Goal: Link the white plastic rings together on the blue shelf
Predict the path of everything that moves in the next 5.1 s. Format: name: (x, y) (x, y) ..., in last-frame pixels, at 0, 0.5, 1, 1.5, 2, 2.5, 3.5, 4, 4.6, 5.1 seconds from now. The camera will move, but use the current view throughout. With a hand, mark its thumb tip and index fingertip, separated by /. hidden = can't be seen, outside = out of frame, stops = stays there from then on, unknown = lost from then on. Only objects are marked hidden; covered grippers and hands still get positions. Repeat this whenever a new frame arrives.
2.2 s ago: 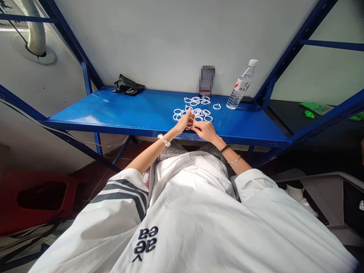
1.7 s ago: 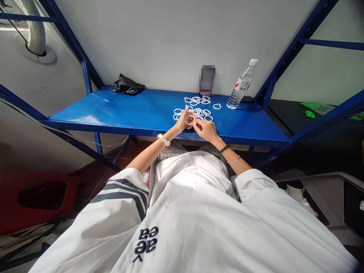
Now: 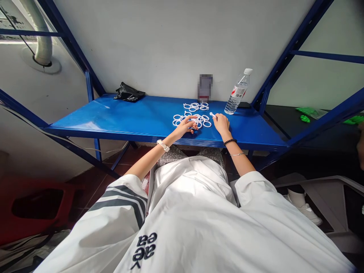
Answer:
white plastic ring: (213, 115) (201, 122) (199, 125) stops
left hand: (197, 121)/(198, 119) (200, 121)/(200, 123) (199, 121)/(199, 127) (198, 124)/(198, 131) (200, 127)/(196, 133) (199, 126)/(196, 133) (200, 131)/(197, 134) (200, 131)/(196, 133) (200, 131)/(196, 134) (200, 128)/(195, 132)
right hand: (213, 117)/(212, 120) (203, 118)/(199, 123) (202, 119)/(200, 125) (201, 123)/(202, 132) (199, 127)/(200, 132) (200, 126)/(200, 133) (198, 131)/(199, 132) stops

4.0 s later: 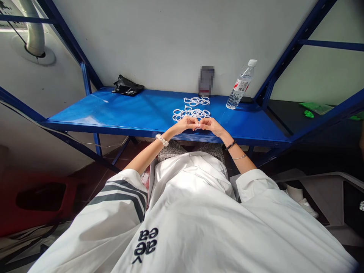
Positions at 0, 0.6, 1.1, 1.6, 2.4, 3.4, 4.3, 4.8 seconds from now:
left hand: (201, 126)/(197, 128) (201, 126)/(196, 129) (201, 123)/(196, 128) (201, 122)/(197, 126) (201, 122)/(198, 126) (201, 123)/(198, 123) (201, 122)/(195, 122) (201, 121)/(195, 121)

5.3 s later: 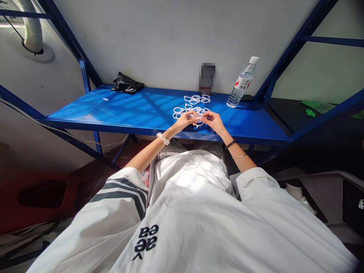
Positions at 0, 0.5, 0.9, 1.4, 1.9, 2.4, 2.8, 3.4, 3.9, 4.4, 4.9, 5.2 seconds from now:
left hand: (201, 118)/(197, 119) (204, 119)/(198, 120) (204, 118)/(198, 121) (202, 114)/(197, 120) (201, 111)/(197, 120) (200, 110)/(196, 120) (202, 111)/(197, 120) (201, 113)/(197, 118) (199, 110)/(196, 118) (198, 110)/(196, 118) (201, 111)/(197, 120) (203, 112)/(197, 120)

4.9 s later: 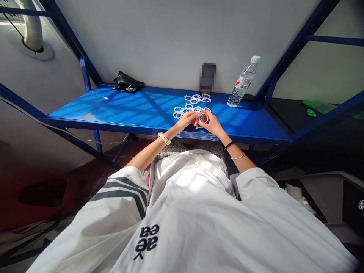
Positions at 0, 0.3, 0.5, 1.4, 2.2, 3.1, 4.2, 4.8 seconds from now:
left hand: (201, 111)/(197, 120) (203, 112)/(197, 120) (203, 112)/(197, 120) (202, 114)/(198, 119) stops
right hand: (197, 121)/(199, 116) (197, 122)/(198, 116) (197, 122)/(198, 117) (202, 113)/(200, 117) (200, 114)/(201, 117) (198, 119)/(198, 113) stops

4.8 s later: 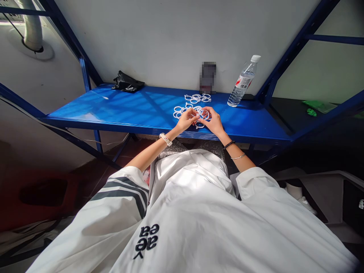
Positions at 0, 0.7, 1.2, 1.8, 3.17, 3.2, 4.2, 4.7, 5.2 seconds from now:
right hand: (196, 118)/(200, 110) (196, 118)/(199, 112) (196, 117)/(198, 112) (195, 119)/(198, 110) (202, 114)/(200, 102) (202, 114)/(200, 102) (201, 114)/(200, 101) (200, 115)/(200, 103) (202, 115)/(198, 110)

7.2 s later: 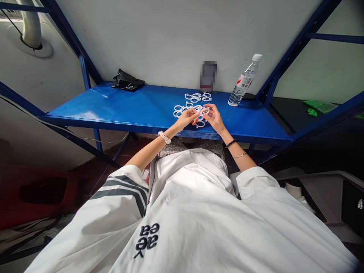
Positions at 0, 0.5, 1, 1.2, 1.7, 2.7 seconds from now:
left hand: (203, 112)/(197, 117) (204, 116)/(200, 119) (204, 114)/(197, 117) (202, 113)/(196, 116) (187, 113)/(186, 109) (183, 109)/(182, 102)
right hand: (203, 114)/(202, 106) (204, 114)/(198, 105) (204, 113)/(203, 104) (198, 125)/(196, 108) (200, 118)/(200, 110) (212, 100)/(211, 101)

